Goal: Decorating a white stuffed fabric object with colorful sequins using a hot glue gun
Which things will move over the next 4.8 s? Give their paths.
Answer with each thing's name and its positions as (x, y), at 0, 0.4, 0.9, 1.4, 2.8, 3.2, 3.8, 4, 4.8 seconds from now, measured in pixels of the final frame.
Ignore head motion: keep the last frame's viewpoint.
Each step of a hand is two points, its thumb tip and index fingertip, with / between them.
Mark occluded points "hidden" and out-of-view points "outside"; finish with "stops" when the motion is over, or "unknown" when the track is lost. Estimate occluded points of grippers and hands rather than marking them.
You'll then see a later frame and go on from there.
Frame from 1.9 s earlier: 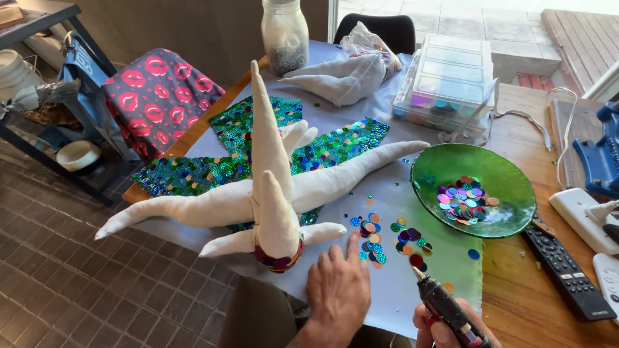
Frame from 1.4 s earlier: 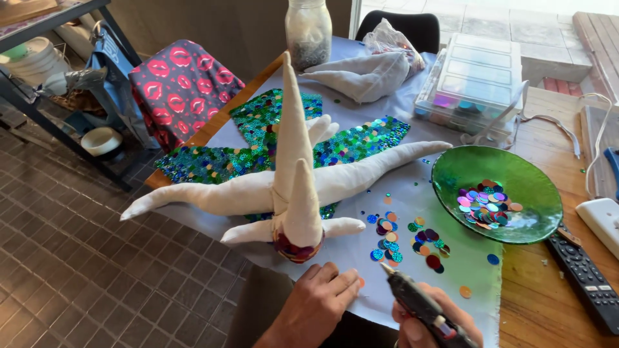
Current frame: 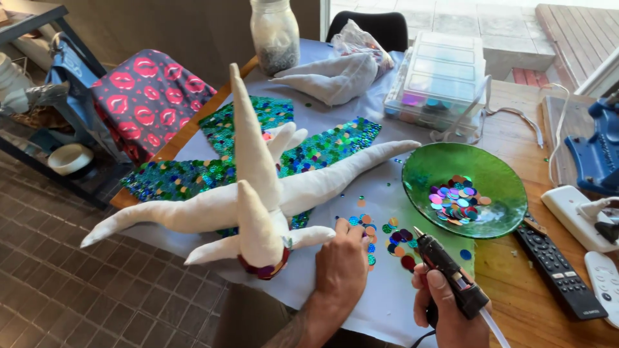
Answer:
black hot glue gun: (450, 275) (455, 277) (447, 283) (379, 331) (504, 306) (488, 309) outside stops
purple sequin: hidden hidden (390, 255) (320, 299) hidden hidden hidden hidden hidden
red sequin: hidden hidden hidden hidden hidden (410, 340) (307, 333) (294, 333) (293, 331)
left hand: (369, 240)/(362, 240) (372, 236)/(370, 233) (389, 261)/(391, 255) (325, 298)/(321, 299) (444, 314)/(427, 267) (414, 338)/(404, 333) (307, 337)/(306, 323) (298, 339)/(292, 316) (292, 344)/(281, 333)
right hand: (433, 272)/(419, 269) (440, 275)/(423, 270) (431, 284)/(418, 279) (368, 343)/(364, 337) (486, 302)/(464, 294) (468, 309)/(448, 301) outside outside outside

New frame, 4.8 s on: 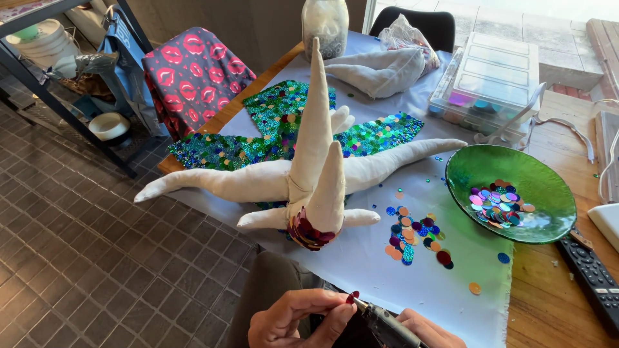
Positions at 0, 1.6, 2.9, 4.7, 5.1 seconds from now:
black hot glue gun: (391, 330) (438, 249) (441, 252) (530, 268) (514, 274)
red sequin: (352, 297) hidden (341, 227) hidden hidden
left hand: (351, 308)/(341, 297) (344, 292)/(297, 273) (340, 230)/(278, 175) (416, 266)/(416, 270) (419, 242)/(410, 214)
right hand: (387, 333)/(393, 345) (383, 257)/(403, 240) (387, 234)/(417, 230) (493, 253)/(471, 263) (478, 263)/(468, 274)

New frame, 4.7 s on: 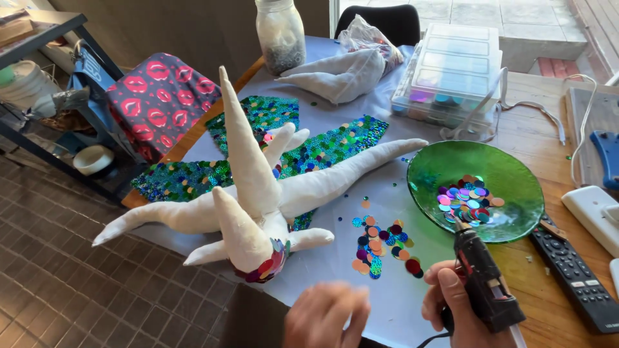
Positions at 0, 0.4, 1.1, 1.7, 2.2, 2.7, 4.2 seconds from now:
black hot glue gun: (485, 279) (475, 283) (470, 282) (453, 291) (419, 300) (412, 303) (371, 231)
dark magenta sequin: hidden hidden hidden (399, 254) (380, 259) (373, 263) hidden
left hand: (358, 294)/(360, 298) (384, 254)/(373, 225) (396, 245)/(391, 235) (398, 253)/(397, 260) (378, 264)/(378, 260) (374, 271)/(371, 264) (305, 339)/(300, 332)
right hand: (446, 266)/(429, 277) (438, 274)/(431, 285) (434, 273)/(431, 284) (429, 297)/(424, 298) (411, 302)/(398, 312) (408, 311)/(400, 317) (355, 220)/(339, 209)

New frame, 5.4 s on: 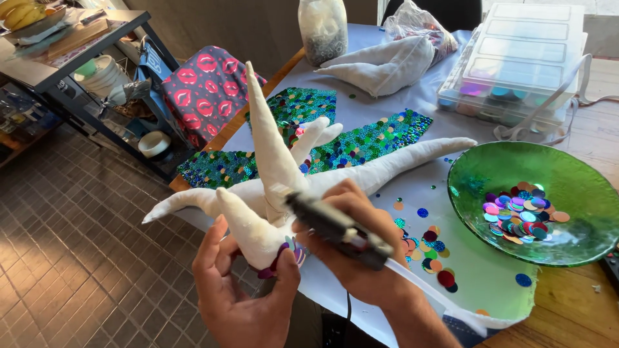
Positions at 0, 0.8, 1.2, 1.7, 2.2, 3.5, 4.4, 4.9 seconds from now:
black hot glue gun: (339, 228) (365, 283) (326, 302) (326, 302) (313, 307) outside stops
white stuffed fabric bird with sequins: (287, 193) (287, 191) (282, 194) (275, 197) (275, 198) (288, 198) stops
handful of colorful sequins: hidden hidden hidden hidden hidden (553, 193) (428, 229) (395, 235)
left hand: (290, 252)/(219, 225) (295, 264)/(224, 221) (279, 266)/(230, 226) (277, 268)/(221, 223) (274, 264)/(221, 219) (528, 229)/(535, 213) (428, 286)/(440, 256) (425, 325)/(416, 274)
right hand: (302, 238)/(308, 228) (328, 263)/(334, 257) (308, 289)/(315, 275) (288, 279)/(300, 266) (287, 278)/(297, 269) (556, 334)/(525, 329) (552, 331)/(549, 335) (551, 326)/(539, 331)

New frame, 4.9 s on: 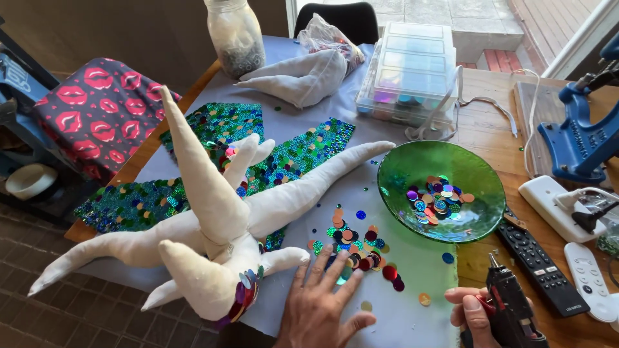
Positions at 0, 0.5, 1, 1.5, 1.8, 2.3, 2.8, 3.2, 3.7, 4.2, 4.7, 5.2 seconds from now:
black hot glue gun: (511, 304) (508, 309) (510, 314) (497, 317) (430, 330) (400, 331) (394, 328) (449, 325) (410, 312) (367, 255) (276, 215) (270, 216)
dark blue-purple sequin: hidden hidden hidden (371, 263) (382, 285) (357, 293) (351, 292) (361, 337) (332, 320) (297, 298) (255, 273) (251, 274)
left hand: (378, 320)/(362, 272) (357, 267)/(355, 261) (358, 260)/(358, 249) (367, 262)/(364, 264) (383, 285)/(382, 283) (356, 302)/(356, 294) (349, 303)/(347, 294) (355, 337)/(362, 338) unknown
right hand: (471, 290)/(464, 296) (471, 296)/(482, 296) (469, 295)/(480, 298) (460, 302)/(451, 310) (416, 331)/(407, 333) (385, 344)/outside (388, 336)/(388, 347) (401, 337)/(394, 321) (371, 304)/(369, 326) (311, 295)/(335, 275) (253, 255)/(259, 234) (249, 257)/(250, 236)

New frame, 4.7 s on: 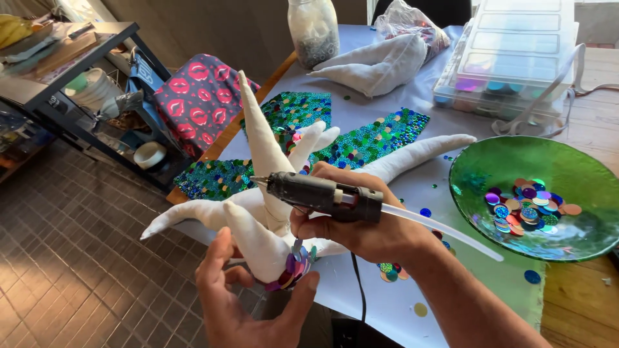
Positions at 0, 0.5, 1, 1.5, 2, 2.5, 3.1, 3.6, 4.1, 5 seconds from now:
black hot glue gun: (321, 195) (316, 196) (318, 199) (350, 265) (335, 288) (339, 289) (348, 290) (407, 278) outside outside
white stuffed fabric bird with sequins: (279, 203) (276, 204) (275, 203) (277, 207) (274, 208) (274, 208) (274, 207) (250, 214) (290, 205) (290, 205)
left hand: (312, 276)/(222, 236) (302, 254)/(254, 243) (294, 248)/(253, 244) (302, 283)/(238, 245) (271, 293)/(235, 263) (273, 288)/(238, 258) (271, 303)/(204, 248) (223, 306)/(182, 274) (353, 310)/(356, 310) (414, 278)/(413, 279)
right hand: (296, 229)/(304, 211) (293, 230)/(297, 212) (284, 230)/(288, 214) (309, 272)/(305, 252) (296, 290)/(297, 266) (300, 285)/(304, 270) (305, 287)/(307, 282) (354, 281)/(348, 268) (488, 331)/(483, 325) outside/(469, 344)

